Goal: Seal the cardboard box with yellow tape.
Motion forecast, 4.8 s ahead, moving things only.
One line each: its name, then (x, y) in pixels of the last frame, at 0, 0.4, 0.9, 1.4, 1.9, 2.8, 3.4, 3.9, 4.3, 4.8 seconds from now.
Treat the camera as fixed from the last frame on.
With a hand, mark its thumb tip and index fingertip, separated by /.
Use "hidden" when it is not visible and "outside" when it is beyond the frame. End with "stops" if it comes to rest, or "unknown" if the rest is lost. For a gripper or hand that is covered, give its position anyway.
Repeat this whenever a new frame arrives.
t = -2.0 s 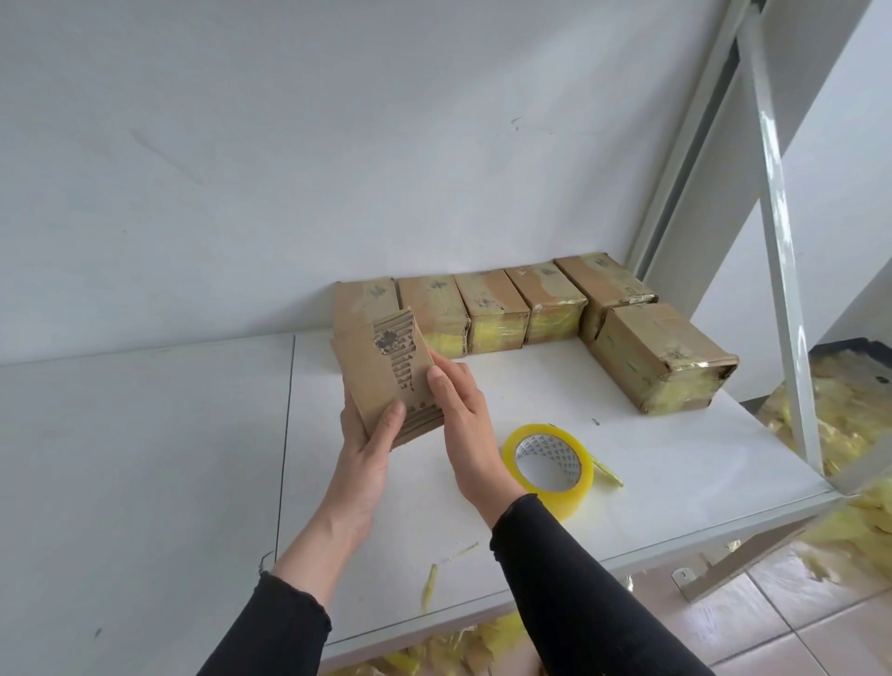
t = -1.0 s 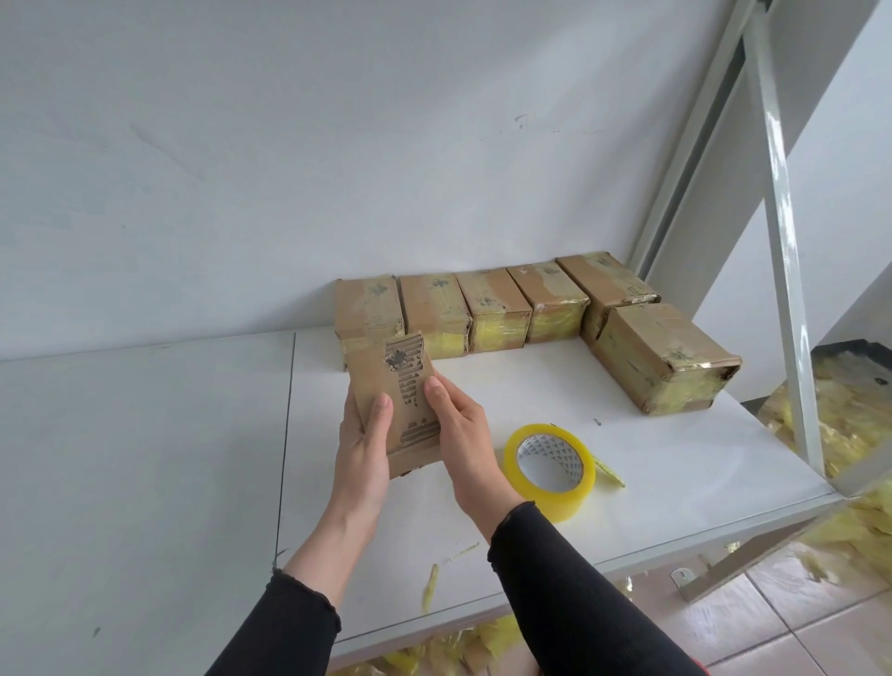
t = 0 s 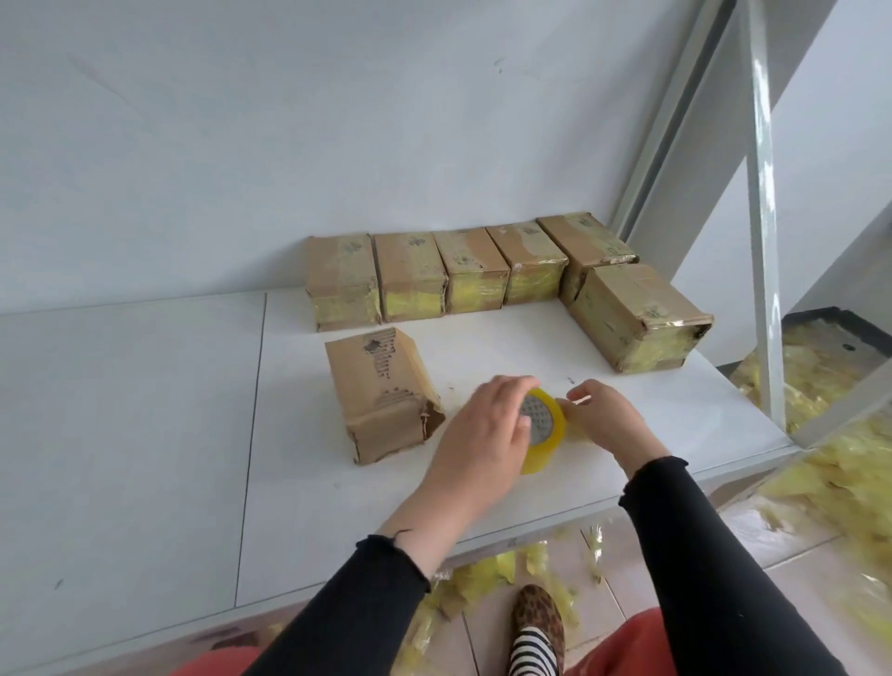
small brown cardboard box: (382, 393) (382, 393) (382, 393) (382, 393) (382, 393) (382, 393) (382, 393) (382, 393) (382, 393) (382, 419)
yellow tape roll: (531, 426) (509, 422) (492, 414) (505, 428) (427, 416) (382, 394) (438, 390) (480, 438) (490, 478) (485, 478)
small knife with taped handle: (576, 426) (571, 451) (547, 385) (538, 350) (531, 365) (513, 348) (508, 421) (531, 430) (517, 446) (501, 438)
left hand: (521, 411)/(534, 376) (564, 434)/(534, 373) (530, 400)/(490, 349) (534, 394)/(532, 380) (435, 360)/(443, 354) (371, 334)/(365, 337) (402, 327)/(396, 343) (328, 312)/(327, 323) (327, 336)/(322, 352) (341, 357)/(335, 370)
right hand: (555, 402)/(569, 402) (552, 422)/(544, 416) (520, 386)/(526, 366) (542, 356)/(532, 344) (483, 360)/(501, 382) (486, 324)/(466, 342) (478, 396)/(460, 409) (501, 416)/(482, 434) (490, 428)/(460, 399) (478, 421)/(449, 409)

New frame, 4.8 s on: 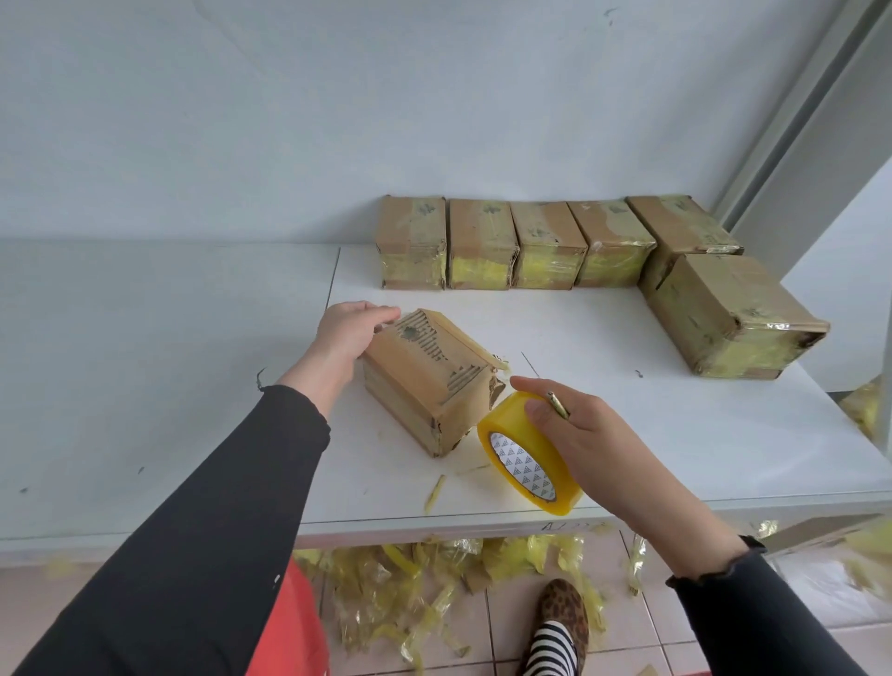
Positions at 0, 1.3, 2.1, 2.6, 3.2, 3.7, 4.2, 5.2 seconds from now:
small brown cardboard box: (432, 379) (409, 355) (420, 350) (429, 331) (429, 331) (429, 331) (429, 331) (419, 332)
yellow tape roll: (530, 452) (465, 419) (482, 453) (448, 424) (444, 444) (446, 444) (444, 442) (412, 461)
small knife with taped handle: (555, 401) (497, 373) (517, 405) (504, 398) (473, 354) (488, 378) (478, 398) (449, 342)
left hand: (401, 313)/(394, 324) (473, 317)/(426, 273) (432, 372)/(404, 300) (402, 341)/(385, 346) (438, 384)/(441, 391) (445, 388)/(432, 387) (443, 383)/(431, 383) (439, 405)/(430, 400)
right hand: (530, 392)/(502, 375) (469, 377)/(462, 345) (484, 392)/(486, 419) (471, 402)/(463, 379) (480, 357)/(493, 381) (462, 370)/(481, 384) (472, 385)/(493, 395) (437, 370)/(454, 344)

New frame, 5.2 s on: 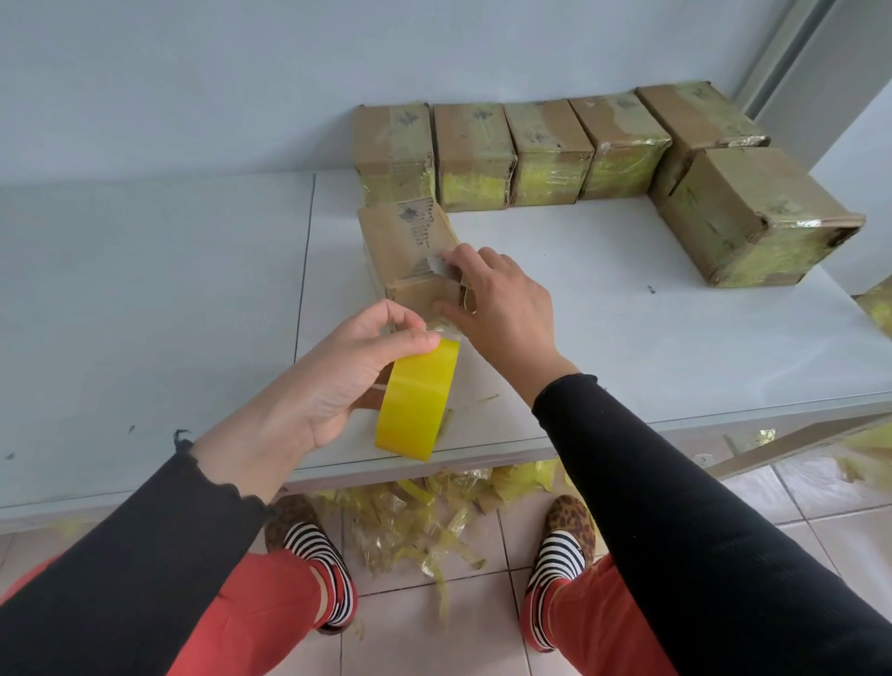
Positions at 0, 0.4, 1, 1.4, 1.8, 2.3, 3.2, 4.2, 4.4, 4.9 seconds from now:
small brown cardboard box: (413, 259) (401, 258) (412, 256) (412, 256) (412, 256) (418, 261) (416, 250) (401, 241) (406, 244) (398, 299)
yellow tape roll: (417, 397) (401, 411) (423, 335) (483, 369) (505, 368) (495, 371) (500, 317) (480, 276) (487, 328) (425, 244)
small knife with taped handle: (446, 269) (440, 268) (515, 396) (553, 358) (549, 324) (492, 302) (529, 253) (537, 256) (517, 287) (505, 265)
left hand: (441, 337)/(431, 332) (420, 350)/(409, 345) (400, 258)/(394, 270) (368, 118)/(367, 123) (370, 160)/(362, 165) (396, 222)/(386, 229) (383, 221)/(403, 239) (403, 263)/(390, 185) (408, 257)/(387, 184) (361, 246)/(356, 210)
right hand: (435, 301)/(452, 271) (438, 300)/(443, 257) (464, 364)/(435, 384) (512, 327)/(482, 332) (519, 307)/(502, 272) (490, 303)/(452, 273) (500, 246)/(467, 232) (498, 239)/(498, 268) (486, 280)/(494, 308) (466, 241)/(456, 262)

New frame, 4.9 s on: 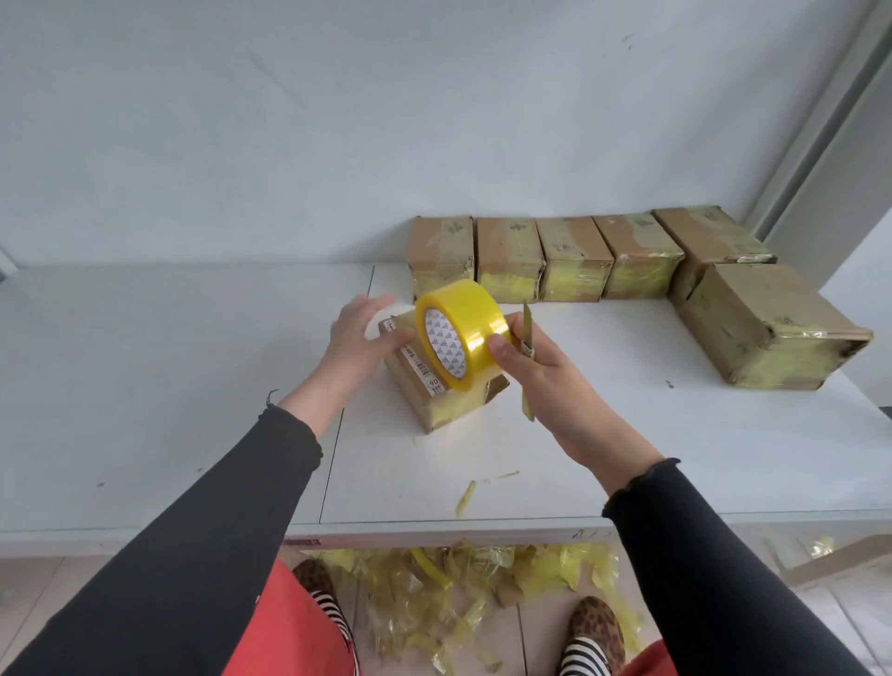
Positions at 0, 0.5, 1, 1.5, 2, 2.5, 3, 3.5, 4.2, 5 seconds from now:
small brown cardboard box: (435, 376) (439, 363) (445, 362) (454, 356) (447, 351) (447, 351) (447, 351) (436, 352) (460, 375) (460, 375)
yellow tape roll: (461, 334) (494, 404) (494, 441) (457, 475) (453, 480) (454, 476) (452, 467) (424, 499) (511, 454) (576, 405)
small knife with taped handle: (527, 355) (531, 359) (531, 417) (490, 448) (498, 467) (481, 384) (482, 408) (476, 377) (531, 386) (582, 361)
left hand: (408, 330)/(407, 300) (403, 329)/(432, 320) (507, 345)/(445, 307) (506, 358)/(464, 292) (452, 407)/(453, 432) (461, 413)/(453, 420) (460, 404)/(450, 407) (473, 441)/(462, 435) (527, 419)/(522, 395) (472, 345)/(484, 327)
right hand: (494, 334)/(486, 350) (504, 352)/(515, 389) (500, 395)/(489, 417) (460, 427)/(439, 440) (461, 435)/(430, 452) (487, 376)/(500, 392) (487, 394)/(506, 405) (486, 379)/(455, 354) (532, 377)/(533, 389) (608, 371)/(598, 351)

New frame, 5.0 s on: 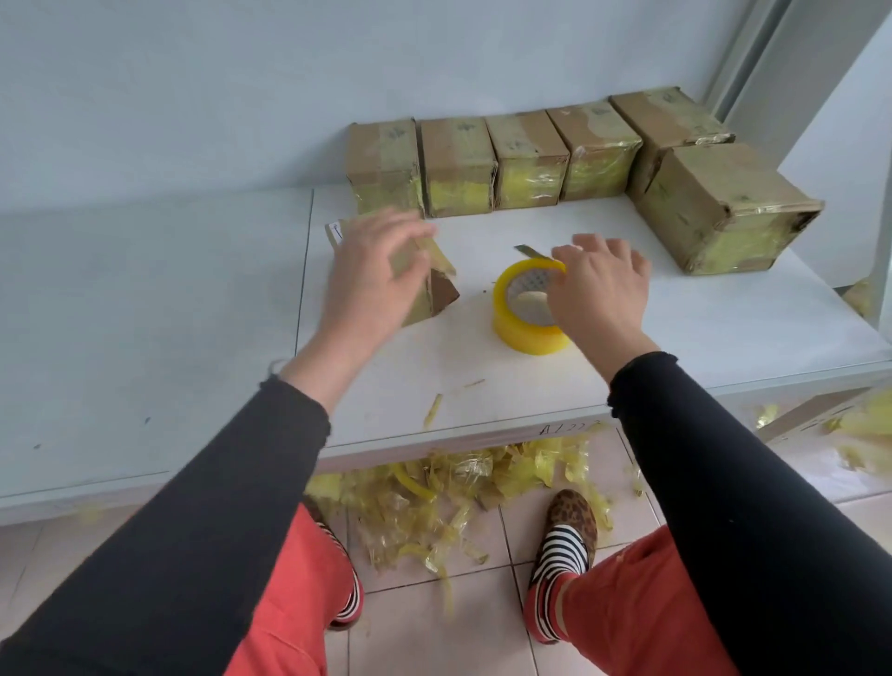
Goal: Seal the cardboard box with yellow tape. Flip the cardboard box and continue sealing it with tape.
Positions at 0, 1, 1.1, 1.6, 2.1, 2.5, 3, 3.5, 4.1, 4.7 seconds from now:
small brown cardboard box: (404, 272) (367, 262) (373, 279) (349, 294) (354, 294) (348, 255) (334, 299) (334, 301) (331, 329) (331, 329)
yellow tape roll: (535, 305) (521, 303) (521, 303) (521, 303) (521, 303) (521, 303) (521, 303) (521, 303) (528, 286) (395, 205)
small knife with taped handle: (537, 255) (501, 258) (501, 258) (501, 258) (501, 258) (501, 258) (501, 258) (501, 258) (528, 233) (414, 165)
left hand: (421, 253)/(433, 232) (411, 301)/(391, 254) (412, 288)/(394, 263) (350, 277)/(344, 230) (350, 280)/(369, 284) (344, 283)/(355, 254) (350, 265)/(327, 244) (375, 279)/(365, 241) (404, 238)/(418, 195) (437, 190)/(448, 190)
right hand: (567, 269)/(557, 252) (445, 284)/(416, 257) (459, 277)/(422, 256) (411, 283)/(424, 223) (400, 277)/(444, 250) (438, 243)/(471, 211) (420, 293)/(414, 266) (412, 299)/(404, 264) (562, 283)/(565, 241) (526, 223)/(517, 213)

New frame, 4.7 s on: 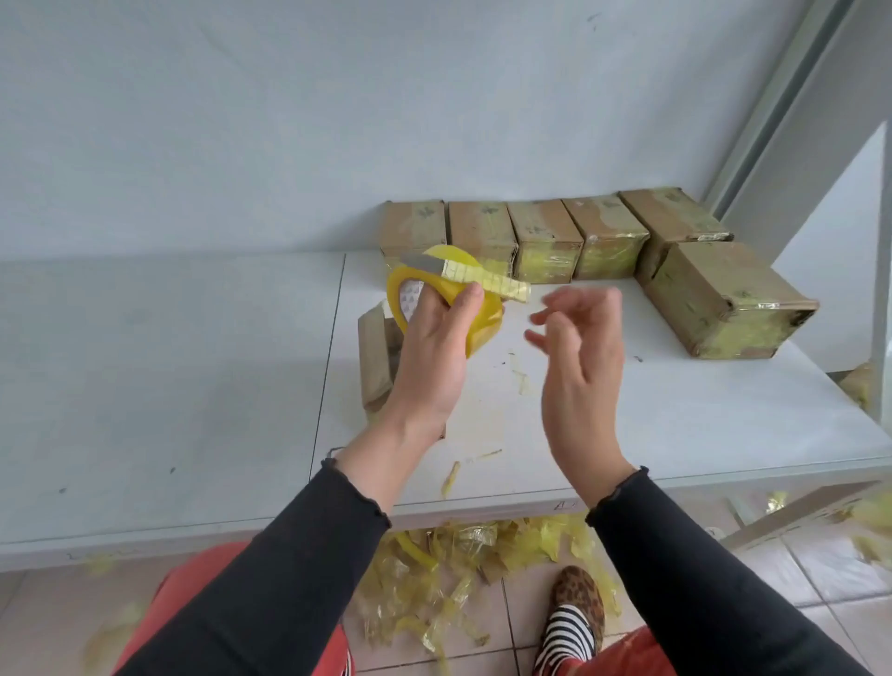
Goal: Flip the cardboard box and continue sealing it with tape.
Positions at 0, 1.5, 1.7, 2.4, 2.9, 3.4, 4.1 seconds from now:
small brown cardboard box: (383, 362) (383, 362) (383, 362) (383, 362) (383, 362) (424, 397) (421, 388)
yellow tape roll: (445, 300) (473, 381) (456, 369) (480, 369) (480, 494) (519, 465) (500, 456)
small knife with taped handle: (470, 275) (569, 266) (626, 313) (557, 446) (541, 473) (580, 430) (529, 407)
left hand: (476, 283)/(484, 280) (499, 351)/(503, 331) (477, 319)/(481, 309) (457, 278)/(458, 293) (388, 231)/(396, 249) (397, 287)/(401, 320) (374, 285)/(382, 309)
right hand: (554, 315)/(546, 306) (552, 275)/(563, 273) (582, 286)/(600, 351) (495, 407)/(511, 414) (484, 457)/(473, 489) (546, 397)/(518, 447) (498, 392)/(512, 441)

